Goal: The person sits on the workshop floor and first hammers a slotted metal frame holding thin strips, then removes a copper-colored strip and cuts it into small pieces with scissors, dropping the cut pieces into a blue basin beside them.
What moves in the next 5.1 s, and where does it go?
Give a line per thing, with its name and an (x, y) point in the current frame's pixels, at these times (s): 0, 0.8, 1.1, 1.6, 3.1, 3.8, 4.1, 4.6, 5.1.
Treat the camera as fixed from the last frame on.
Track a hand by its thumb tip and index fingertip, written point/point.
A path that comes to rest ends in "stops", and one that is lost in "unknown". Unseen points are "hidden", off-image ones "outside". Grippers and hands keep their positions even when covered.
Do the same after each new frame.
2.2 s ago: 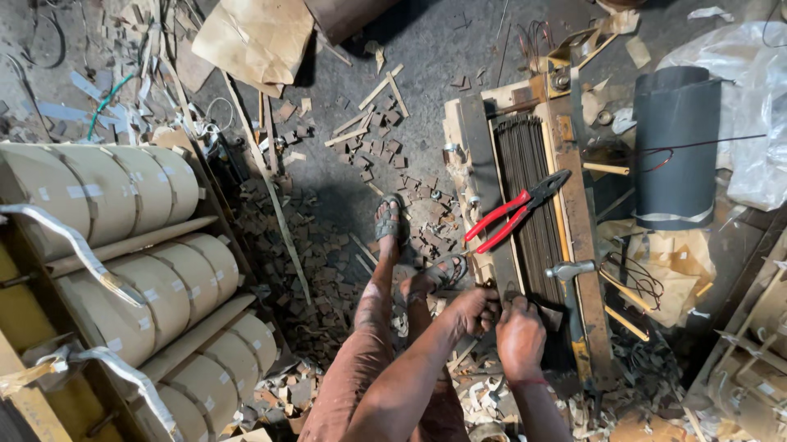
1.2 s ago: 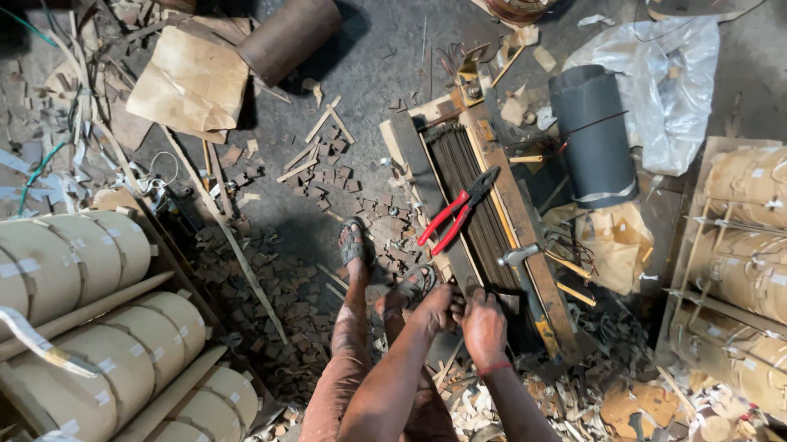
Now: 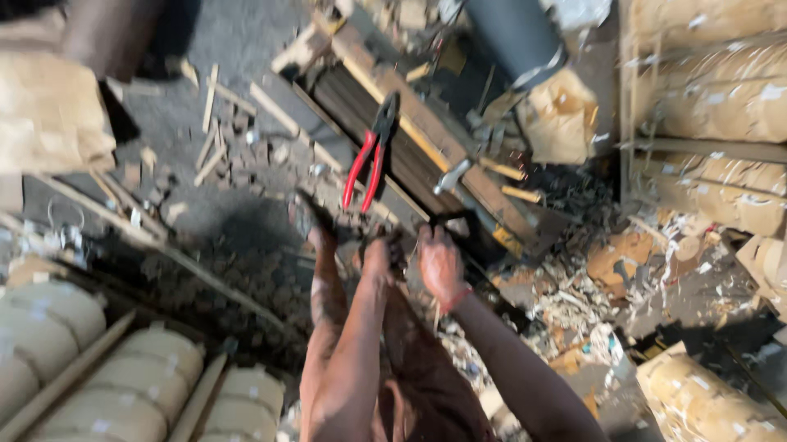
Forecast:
bunch of copper strips: hidden (435, 254) (413, 281) (413, 293) (450, 370) (461, 369) (462, 391) (426, 341) (387, 341)
left hand: (397, 219)/(409, 219) (420, 256)/(413, 248) (423, 269)/(414, 262) (435, 305)/(427, 300) (475, 424)/(485, 338) (493, 425)/(507, 352) (492, 439)/(506, 364) (450, 382)/(451, 347) (408, 405)/(437, 350)
right hand: (421, 236)/(422, 224) (480, 253)/(484, 249) (452, 310)/(458, 302) (450, 318)/(457, 299) (503, 384)/(529, 367) (544, 387)/(511, 375) outside/(525, 394) (484, 363)/(482, 321) (442, 351)/(476, 320)

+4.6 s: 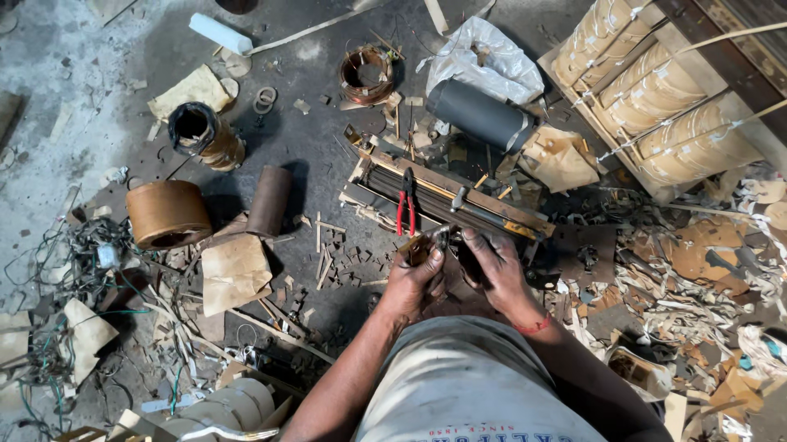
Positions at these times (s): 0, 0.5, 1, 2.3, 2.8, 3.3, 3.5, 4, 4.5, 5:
bunch of copper strips: (429, 246) (413, 254) (399, 268) (306, 265) (207, 211) (194, 149) (207, 86) outside outside outside
left hand: (440, 252)/(440, 243) (419, 259)/(431, 243) (403, 275)/(403, 273) (319, 267)/(321, 263) (214, 217)/(217, 214) (193, 147)/(202, 143) (214, 101)/(211, 68) outside outside outside
right hand: (468, 254)/(459, 235) (453, 268)/(463, 243) (433, 263)/(429, 271) (329, 262)/(333, 254) (220, 202)/(218, 187) (222, 127)/(230, 133) (212, 88)/(222, 74) outside outside outside

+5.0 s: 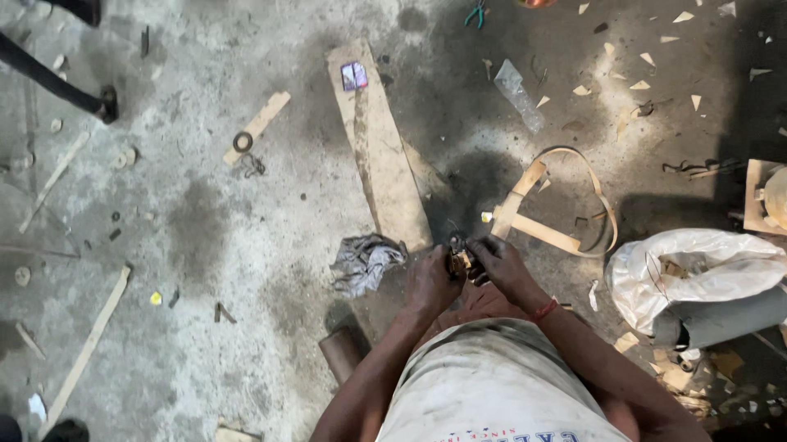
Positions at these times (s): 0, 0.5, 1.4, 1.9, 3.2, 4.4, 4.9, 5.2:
bunch of copper strips: (461, 259) (410, 25) outside outside outside outside outside outside
left hand: (463, 266)/(448, 257) (431, 100)/(423, 87) outside outside outside outside outside outside
right hand: (475, 246)/(469, 251) (438, 92)/(437, 90) outside outside outside outside unknown

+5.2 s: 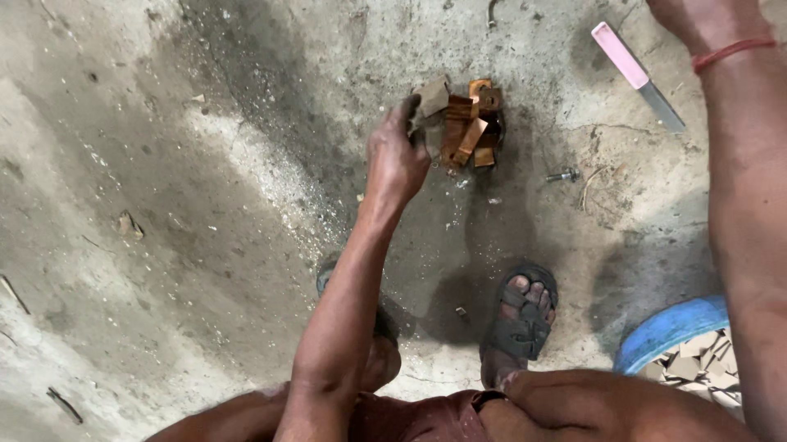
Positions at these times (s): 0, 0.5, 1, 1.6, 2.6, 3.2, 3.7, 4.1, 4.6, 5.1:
narrow copper strip: (471, 140) (471, 140) (471, 140) (471, 140) (525, 101) (535, 107) (535, 108) (542, 134) (537, 140) (533, 158)
large black-handled scissors: (705, 55) (657, 156) (514, 207) (561, 308) (519, 239) (524, 247) (528, 243) (528, 247) (533, 240) (530, 246)
left hand: (423, 129)/(418, 95) (624, 165)/(604, 167) (552, 142)/(558, 143) (464, 140)/(463, 122) (521, 124)/(518, 120) (532, 129)/(530, 128) (535, 128)/(531, 128) (542, 156)/(533, 158) (537, 160)/(531, 159) (534, 154)/(530, 153)

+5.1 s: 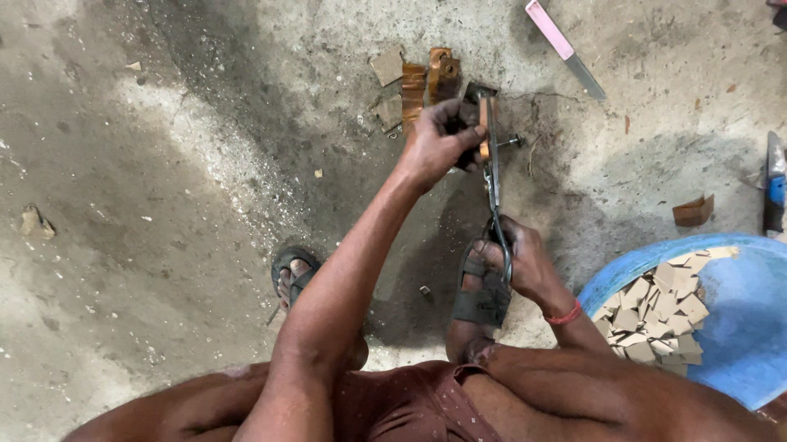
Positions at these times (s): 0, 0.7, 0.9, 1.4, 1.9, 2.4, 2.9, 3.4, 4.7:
narrow copper strip: (484, 128) (487, 140) (496, 151) (525, 126) hidden hidden hidden hidden hidden
wide copper strip with hole: (412, 97) (412, 97) (412, 97) (412, 97) (412, 97) (412, 97) (413, 97) (503, 150) (487, 90)
large black-handled scissors: (493, 184) (492, 183) (500, 184) (529, 151) (590, 86) (599, 141) (546, 150) (561, 109) (498, 180)
left hand: (485, 127)/(481, 127) (483, 120)/(479, 124) (494, 139)/(488, 144) (523, 108)/(516, 113) (512, 65)/(508, 68) (354, 67)/(348, 59) (407, 130)/(389, 109) (464, 134)/(470, 128) (484, 110)/(487, 99)
right hand: (477, 242)/(491, 242) (477, 239)/(488, 243) (476, 235)/(486, 233) (504, 201)/(511, 205) (547, 145)/(555, 152) (549, 197)/(556, 199) (522, 210)/(512, 210) (537, 172)/(518, 170) (475, 249)/(491, 231)

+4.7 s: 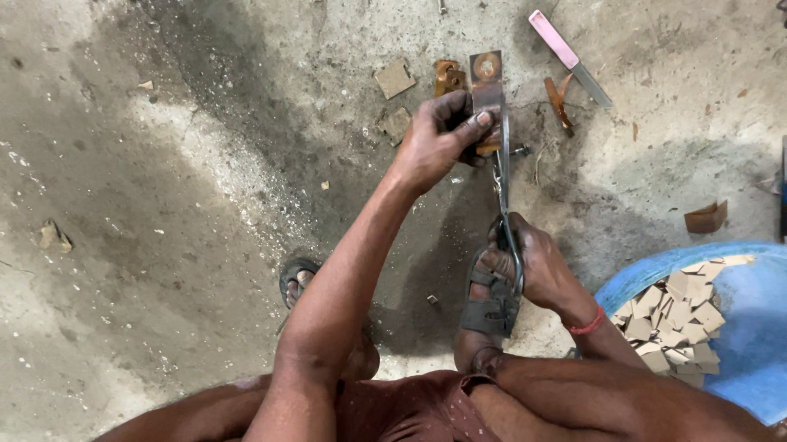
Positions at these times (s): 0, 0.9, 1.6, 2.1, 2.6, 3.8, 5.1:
wide copper strip with hole: (488, 101) (500, 104) (506, 124) (505, 153) (507, 153) (501, 172) (490, 98)
large black-handled scissors: (503, 187) (516, 188) (520, 192) (516, 195) (519, 195) (556, 149) (501, 184)
left hand: (487, 118)/(491, 106) (501, 125)/(502, 106) (506, 130)/(501, 119) (500, 129)/(494, 118) (506, 138)/(505, 136) (497, 144)/(492, 142) (488, 116)/(487, 97)
right hand: (481, 257)/(497, 237) (495, 246)/(506, 248) (501, 248)/(509, 253) (493, 249)/(502, 249) (499, 249)/(506, 250) (521, 205)/(512, 207) (484, 246)/(503, 248)

